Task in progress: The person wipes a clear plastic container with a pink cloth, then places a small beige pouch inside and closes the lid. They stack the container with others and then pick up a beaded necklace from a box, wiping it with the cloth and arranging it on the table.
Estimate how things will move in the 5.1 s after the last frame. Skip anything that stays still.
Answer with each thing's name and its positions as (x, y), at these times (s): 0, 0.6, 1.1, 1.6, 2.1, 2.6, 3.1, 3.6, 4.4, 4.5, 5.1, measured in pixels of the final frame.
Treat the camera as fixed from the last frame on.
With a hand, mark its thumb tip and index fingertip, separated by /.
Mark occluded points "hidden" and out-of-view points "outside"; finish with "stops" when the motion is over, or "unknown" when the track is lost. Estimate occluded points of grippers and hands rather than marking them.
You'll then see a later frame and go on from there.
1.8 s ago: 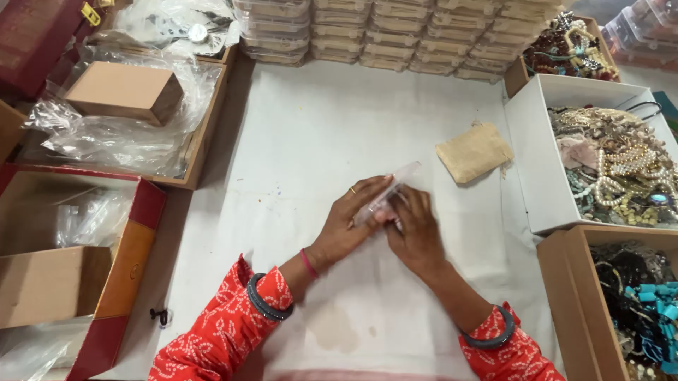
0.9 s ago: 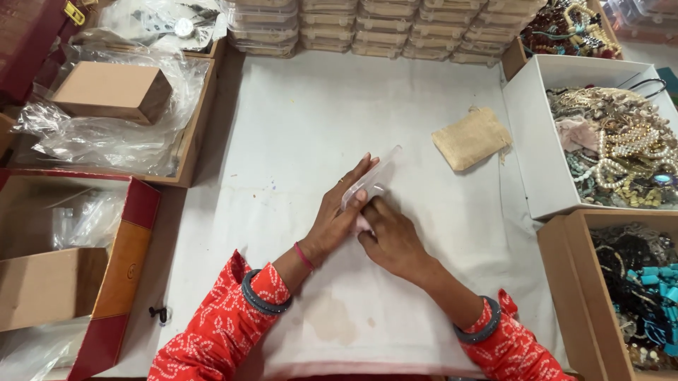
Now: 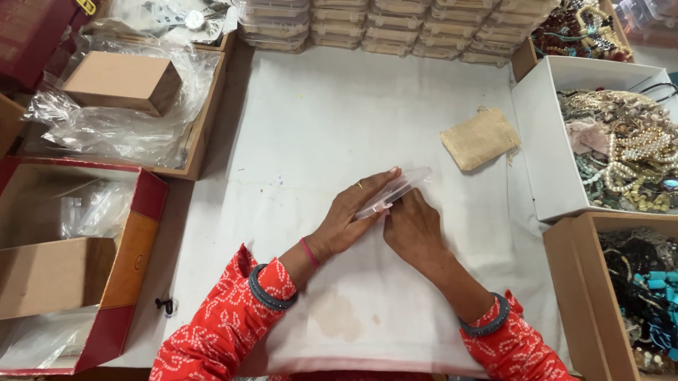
clear plastic hinged container: (394, 196) (387, 192) (391, 198) (343, 177) (388, 219) (369, 198) (343, 175) (358, 183) (363, 182) stops
pink cloth: (382, 211) (384, 204) (383, 251) (406, 198) (393, 235) (420, 218) (419, 201) (381, 219) (358, 224) stops
left hand: (386, 207)/(395, 169) (378, 201)/(387, 168) (385, 206)/(388, 168) (321, 157)/(348, 149) (372, 189)/(388, 170) (355, 175)/(371, 161) (329, 166)/(341, 153) (340, 174)/(346, 158) (343, 175)/(353, 169) (341, 173)/(355, 167) (344, 179)/(361, 173)
right hand: (391, 214)/(391, 196) (389, 205)/(391, 189) (369, 243)/(370, 231) (423, 191)/(418, 182) (421, 197)/(400, 185) (425, 202)/(413, 180) (413, 208)/(421, 183) (388, 236)/(382, 205) (372, 231)/(349, 218) (371, 229)/(349, 216) (369, 236)/(357, 216)

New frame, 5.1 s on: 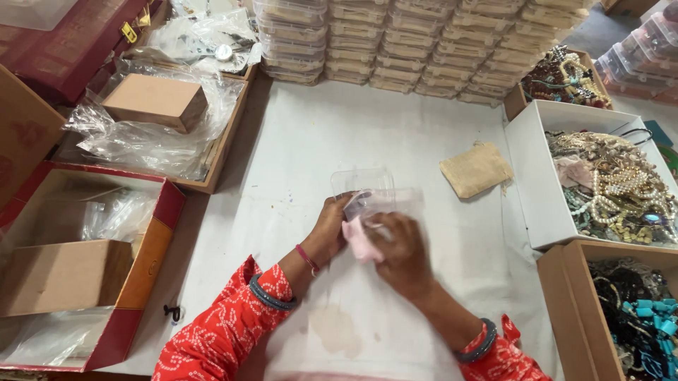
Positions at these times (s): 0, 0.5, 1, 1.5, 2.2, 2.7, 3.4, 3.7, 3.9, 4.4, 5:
clear plastic hinged container: (375, 198) (371, 197) (371, 198) (374, 191) (368, 207) (370, 209) (382, 237) (384, 235) (388, 232) (392, 231) (393, 225)
pink cloth: (363, 238) (389, 230) (411, 221) (374, 244) (438, 206) (437, 207) (418, 209) (396, 216) (380, 221) (385, 221) (397, 225)
left hand: (353, 197)/(369, 192) (356, 192)/(368, 187) (358, 192)/(374, 190) (358, 192)/(365, 187) (354, 198)/(339, 171) (345, 199)/(342, 175) (358, 197)/(373, 191) (367, 201)/(384, 195) (365, 199)/(392, 198) (365, 205)/(388, 195) (373, 210)/(389, 193)
right hand: (376, 250)/(366, 230) (400, 242)/(392, 215) (405, 225)/(405, 209) (367, 256)/(370, 238) (445, 207)/(456, 181) (432, 220)/(438, 196) (422, 223)/(424, 202) (408, 233)/(402, 210) (392, 233)/(386, 212) (387, 235)/(383, 216) (398, 238)/(391, 219)

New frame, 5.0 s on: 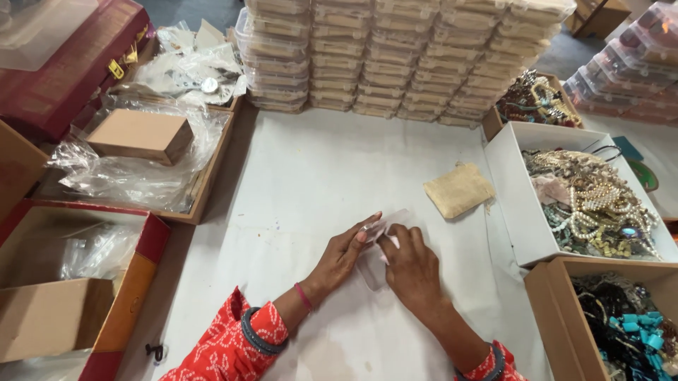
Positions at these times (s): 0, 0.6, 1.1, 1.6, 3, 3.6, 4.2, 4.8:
clear plastic hinged container: (383, 246) (369, 229) (374, 225) (372, 226) (390, 238) (405, 239) (346, 206) (356, 222)
pink cloth: (388, 246) (394, 233) (407, 230) (380, 244) (373, 275) (399, 249) (416, 227) (404, 246)
left hand: (363, 232)/(378, 214) (348, 214)/(339, 186) (355, 219)/(361, 203) (354, 220)/(357, 197) (375, 237)/(380, 216) (379, 253)/(392, 220) (328, 201)/(342, 195) (347, 211)/(359, 211)
right hand: (389, 258)/(381, 239) (400, 252)/(400, 227) (403, 234)/(420, 215) (380, 257)/(385, 226) (371, 284)/(363, 262) (396, 264)/(399, 246) (413, 237)/(416, 211) (408, 239)/(400, 221)

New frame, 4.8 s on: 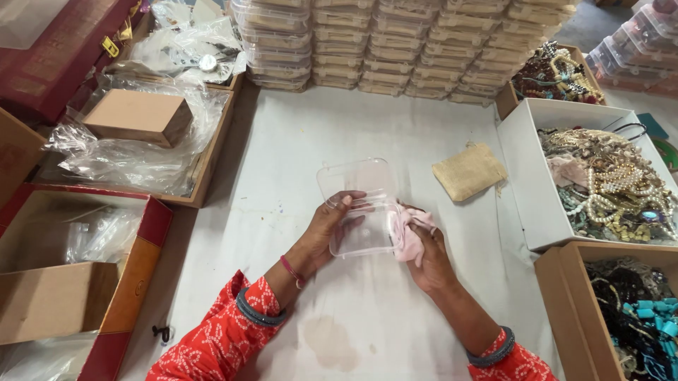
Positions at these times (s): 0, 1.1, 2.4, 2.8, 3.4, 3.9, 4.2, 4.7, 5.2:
clear plastic hinged container: (359, 207) (368, 208) (388, 213) (377, 211) (378, 214) (382, 217) (374, 209) (376, 232) (376, 229)
pink cloth: (408, 233) (386, 252) (368, 252) (417, 218) (409, 224) (420, 228) (411, 232) (448, 203) (452, 201)
left hand: (349, 197)/(362, 196) (356, 203)/(369, 204) (360, 216)/(363, 224) (367, 223)/(360, 236) (370, 229)/(366, 243) (371, 229)/(364, 245) (361, 216)/(364, 234) (366, 232)/(354, 188) (339, 229)/(359, 190)
right hand: (412, 226)/(404, 207) (397, 240)/(389, 231) (362, 264)/(353, 248) (403, 231)/(403, 207) (401, 239)/(401, 207) (414, 232)/(413, 207) (403, 236)/(406, 218) (437, 210)/(452, 186) (443, 208)/(455, 188)

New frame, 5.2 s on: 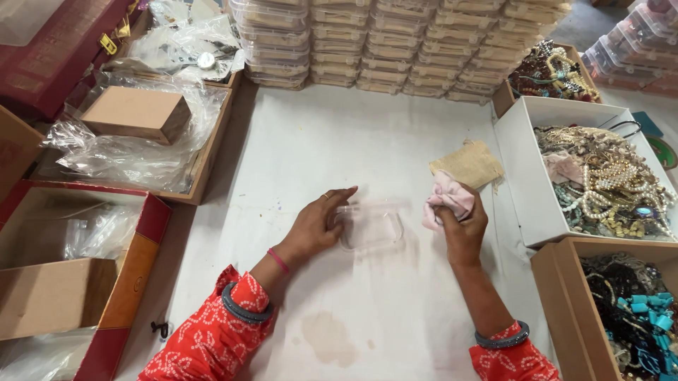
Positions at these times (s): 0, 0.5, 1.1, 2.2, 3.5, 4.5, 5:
clear plastic hinged container: (373, 226) (370, 232) (352, 239) (379, 233) (363, 220) (364, 217) (359, 215)
pink cloth: (448, 199) (392, 215) (345, 230) (415, 202) (407, 214) (408, 206) (429, 215)
left hand: (336, 227)/(356, 188) (343, 229)/(351, 191) (350, 242)/(344, 213) (369, 255)/(355, 209) (352, 227)/(345, 202) (359, 231)/(357, 203) (335, 202)/(341, 196)
right hand: (439, 206)/(451, 186) (394, 230)/(394, 206) (360, 245)/(352, 222) (408, 207)/(415, 189) (390, 220)/(397, 199) (392, 225)/(399, 203) (411, 227)/(422, 206)

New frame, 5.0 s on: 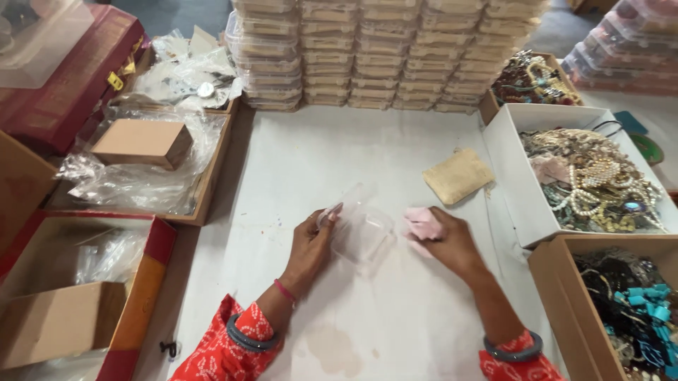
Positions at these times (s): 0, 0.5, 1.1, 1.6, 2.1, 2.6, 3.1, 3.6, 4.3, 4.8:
clear plastic hinged container: (358, 228) (345, 209) (339, 209) stops
pink cloth: (423, 223) (478, 273) stops
small beige pouch: (458, 176) (458, 176) (453, 177) (438, 189) (387, 229) (375, 246) (374, 231) (375, 219) (345, 226) (343, 231)
left hand: (334, 216)/(340, 211) (332, 187)/(302, 159) (332, 194)/(319, 164) (391, 245)/(377, 191) (379, 234)/(385, 222) (360, 214)/(379, 219) (365, 225)/(369, 213) (346, 214)/(340, 195) (325, 239)/(326, 218) (340, 255)/(333, 232)
right hand: (410, 236)/(419, 215) (498, 211)/(508, 198) (465, 173)/(485, 162) (456, 182)/(461, 171) (402, 227)/(410, 186) (388, 246)/(386, 235) (420, 227)/(412, 197) (390, 223)/(394, 204) (357, 221)/(352, 207) (352, 230)/(349, 219)

